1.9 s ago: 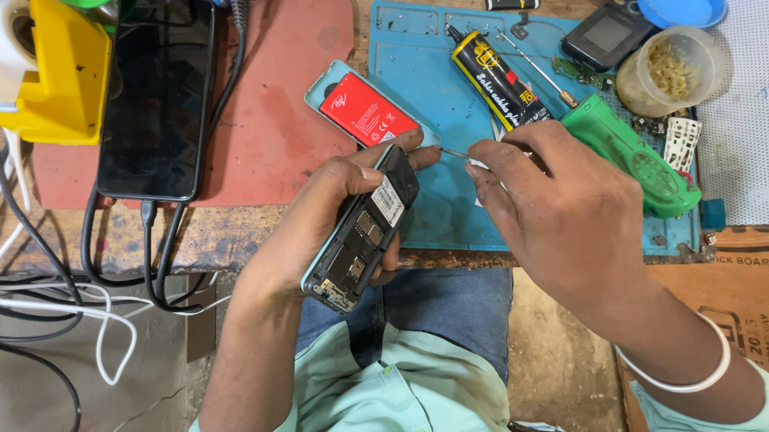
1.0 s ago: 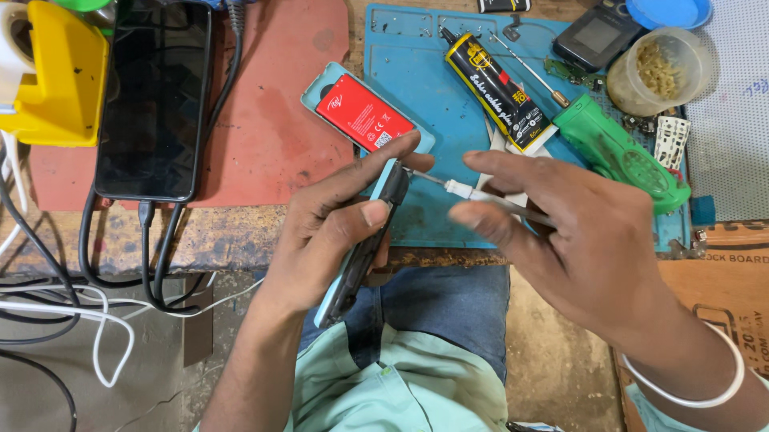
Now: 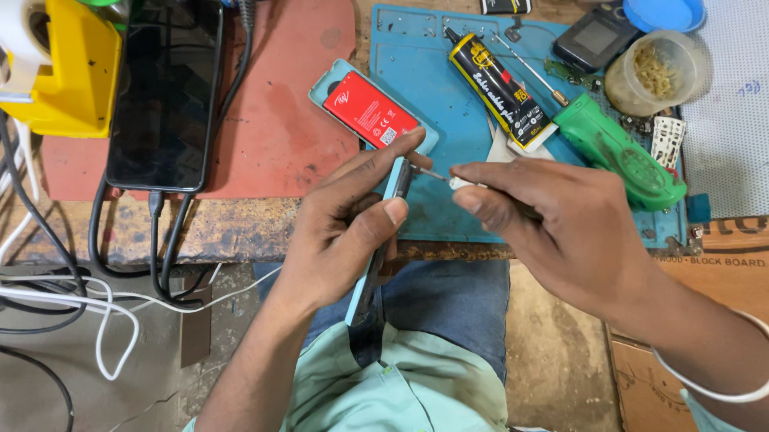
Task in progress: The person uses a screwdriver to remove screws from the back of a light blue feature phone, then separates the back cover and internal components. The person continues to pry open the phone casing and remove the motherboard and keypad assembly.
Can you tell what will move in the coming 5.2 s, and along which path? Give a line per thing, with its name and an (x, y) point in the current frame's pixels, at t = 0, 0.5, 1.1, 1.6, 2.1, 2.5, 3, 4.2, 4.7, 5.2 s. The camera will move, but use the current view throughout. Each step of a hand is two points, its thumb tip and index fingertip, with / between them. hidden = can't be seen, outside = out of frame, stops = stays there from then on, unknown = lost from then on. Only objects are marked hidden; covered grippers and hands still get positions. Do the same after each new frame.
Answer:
feature phone body with black chassis and circuit board: (381, 242) (376, 241) (377, 239) (378, 237) (379, 238) (380, 237) (377, 237) (376, 229) (380, 200) (378, 185)
light blue phone front cover with keypad: (374, 240) (369, 240) (370, 238) (371, 236) (372, 237) (373, 236) (369, 236) (365, 228) (373, 197) (371, 181)
small white screwdriver: (487, 194) (489, 185) (487, 179) (492, 173) (494, 172) (486, 175) (492, 168) (487, 169) (489, 154) (484, 148)
left hand: (397, 210)/(411, 135) (394, 209)/(408, 133) (393, 202)/(404, 128) (395, 200)/(405, 129) (394, 200)/(406, 129) (393, 199)/(405, 129) (391, 195)/(404, 124) (382, 190)/(389, 125) (387, 202)/(384, 126) (389, 179)/(388, 111)
right hand: (469, 191)/(471, 190) (454, 191)/(477, 173) (449, 190)/(468, 170) (447, 188)/(485, 156) (449, 171)/(480, 156) (468, 169)/(484, 172) (456, 179)/(489, 159) (455, 181)/(498, 152) (457, 158)/(489, 138) (454, 150)/(476, 131)

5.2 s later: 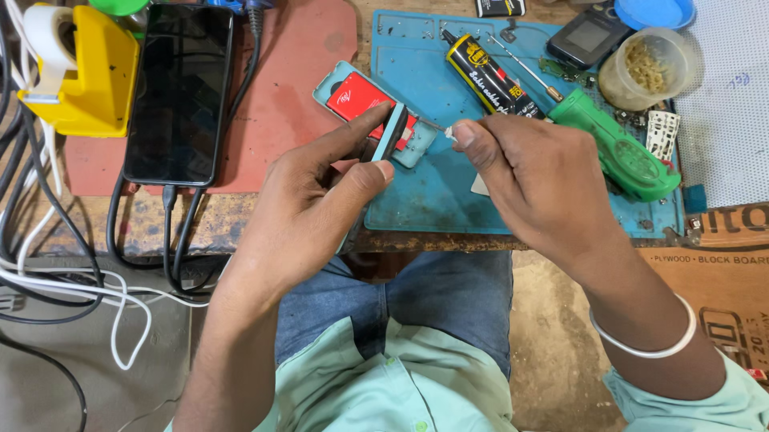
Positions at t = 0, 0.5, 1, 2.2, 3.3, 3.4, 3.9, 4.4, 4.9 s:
feature phone body with black chassis and circuit board: (375, 178) (360, 170) (373, 169) (356, 181) (369, 183) (369, 184) (366, 179) (350, 165) (352, 150)
light blue phone front cover with keypad: (368, 174) (363, 168) (376, 166) (342, 173) (360, 179) (359, 180) (356, 175) (345, 165) (351, 150)
small white screwdriver: (475, 142) (504, 145) (514, 134) (480, 165) (478, 168) (479, 167) (468, 159) (492, 153) (518, 126)
left hand: (384, 170)/(384, 108) (398, 181)/(393, 104) (400, 177)/(396, 108) (341, 179)/(366, 122) (367, 188)/(379, 126) (367, 186)/(375, 127) (364, 181)/(369, 123) (366, 175)/(365, 107) (379, 168)/(365, 85)
right hand: (446, 144)/(468, 126) (463, 148)/(475, 128) (467, 130)/(479, 107) (465, 160)/(470, 139) (464, 171)/(470, 148) (459, 166)/(466, 144) (441, 158)/(468, 150) (473, 149)/(485, 146) (503, 139)/(507, 120)

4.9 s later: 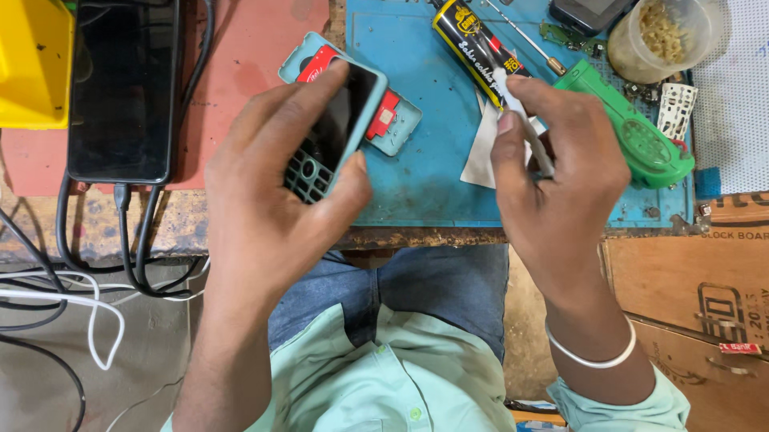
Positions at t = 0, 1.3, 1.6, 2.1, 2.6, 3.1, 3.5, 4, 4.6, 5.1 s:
feature phone body with black chassis and circuit board: (322, 146) (371, 154) (379, 157) (379, 156) (380, 155) (363, 158) (363, 160) (369, 169) (334, 171) (329, 176)
light blue phone front cover with keypad: (321, 146) (364, 155) (372, 158) (368, 157) (371, 156) (357, 158) (357, 161) (362, 170) (324, 174) (318, 183)
small white screwdriver: (517, 110) (474, 140) stops
left hand: (355, 166)/(332, 68) (386, 172)/(330, 62) (395, 177)/(342, 65) (373, 248)/(326, 77) (380, 249)/(335, 117) (375, 248)/(315, 118) (375, 236)/(302, 126) (369, 211)/(320, 126) (323, 170)/(280, 113) (271, 130)/(274, 118)
right hand: (500, 125)/(504, 103) (395, 244)/(406, 210) (394, 238)/(407, 201) (398, 227)/(403, 196) (395, 238)/(401, 198) (390, 238)/(392, 196) (392, 233)/(397, 201) (389, 222)/(390, 195) (363, 261)/(373, 214) (358, 265)/(373, 222)

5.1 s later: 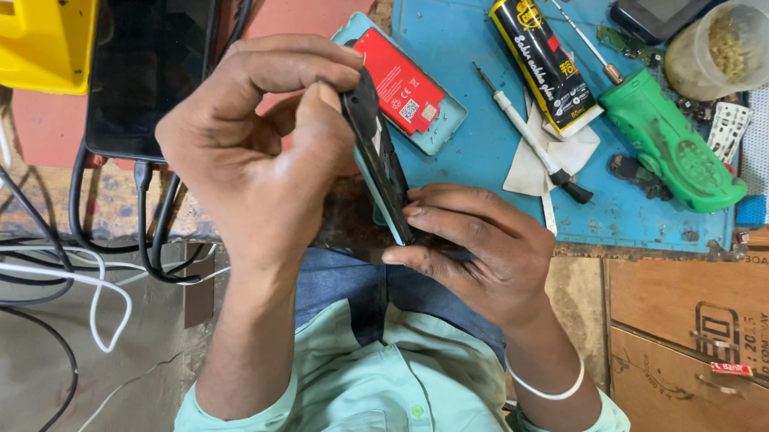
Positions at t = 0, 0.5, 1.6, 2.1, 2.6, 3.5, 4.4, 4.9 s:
feature phone body with black chassis and circuit board: (380, 158) (375, 182) (484, 197) (430, 226) (427, 218) (416, 235) (445, 220) (461, 170)
light blue phone front cover with keypad: (367, 166) (352, 195) (500, 227) (445, 226) (438, 218) (430, 235) (442, 246) (473, 173)
left hand: (325, 100)/(333, 86) (337, 163)/(361, 87) (453, 282)/(449, 208) (422, 292)/(433, 144) (426, 263)/(446, 179) (402, 290)/(423, 184) (383, 287)/(445, 169) (415, 279)/(457, 184)
right hand: (391, 258)/(416, 213) (379, 262)/(407, 200) (476, 261)/(575, 145) (425, 279)/(484, 188) (420, 263)/(473, 176) (411, 276)/(460, 202) (415, 302)/(440, 261) (407, 282)/(580, 88)

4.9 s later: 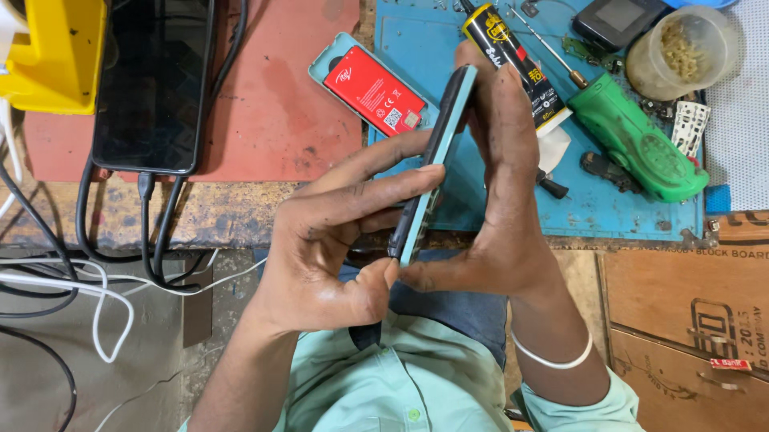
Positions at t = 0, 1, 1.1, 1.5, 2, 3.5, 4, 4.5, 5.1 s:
feature phone body with black chassis and circuit board: (427, 164) (420, 188) (415, 193) (403, 207) (365, 229) (312, 156) (297, 140) (323, 149) (329, 167)
light blue phone front cover with keypad: (437, 167) (439, 178) (433, 183) (416, 193) (387, 218) (430, 132) (369, 118) stops
left hand: (390, 266)/(425, 178) (411, 241)/(418, 78) (397, 249)/(408, 83) (396, 202)/(413, 107) (370, 143)/(384, 97) (240, 136)/(280, 54) (225, 138)/(287, 76) (218, 179)/(281, 84) (290, 173)/(316, 87)
right hand: (391, 275)/(516, 84) (398, 298)/(505, 108) (401, 299)/(500, 106) (399, 302)/(475, 135) (380, 314)/(413, 175) (393, 196)/(457, 82) (369, 158)/(393, 91) (363, 238)/(378, 192) (372, 253)/(397, 207)

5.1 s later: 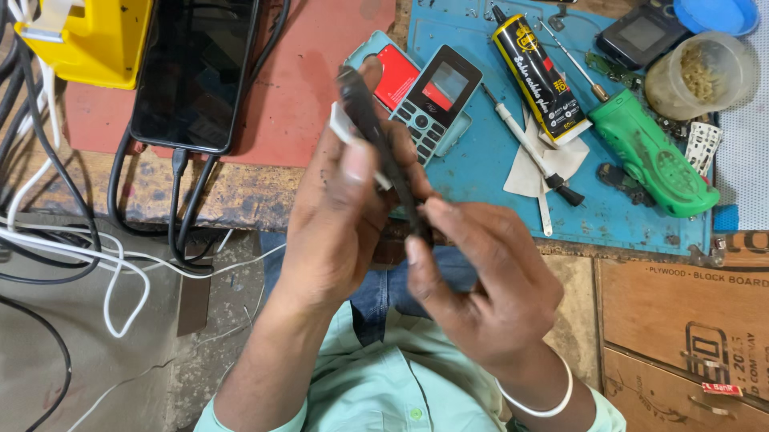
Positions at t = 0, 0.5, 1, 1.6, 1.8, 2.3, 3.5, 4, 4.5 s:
feature phone body with black chassis and circuit board: (382, 154) (400, 157) (404, 161) (416, 201) (401, 235) (428, 276) (341, 184) (324, 100) (328, 104)
metal tweezers: (543, 208) (543, 208) (543, 208) (543, 208) (543, 208) (543, 208) hidden (555, 206) (686, 220)
left hand: (355, 153)/(372, 79) (444, 187)/(392, 88) (451, 194)/(400, 90) (380, 199)/(379, 181) (414, 217)/(411, 199) (421, 265)/(412, 255) (268, 160)/(342, 145) (246, 104)/(323, 60) (265, 107)/(341, 85)
right hand: (410, 242)/(445, 197) (421, 250)/(432, 203) (422, 256)/(434, 202) (513, 248)/(511, 161) (459, 264)/(460, 212) (475, 272)/(465, 240) (555, 186)/(574, 173) (557, 223)/(575, 208) (753, 237)/(738, 223)

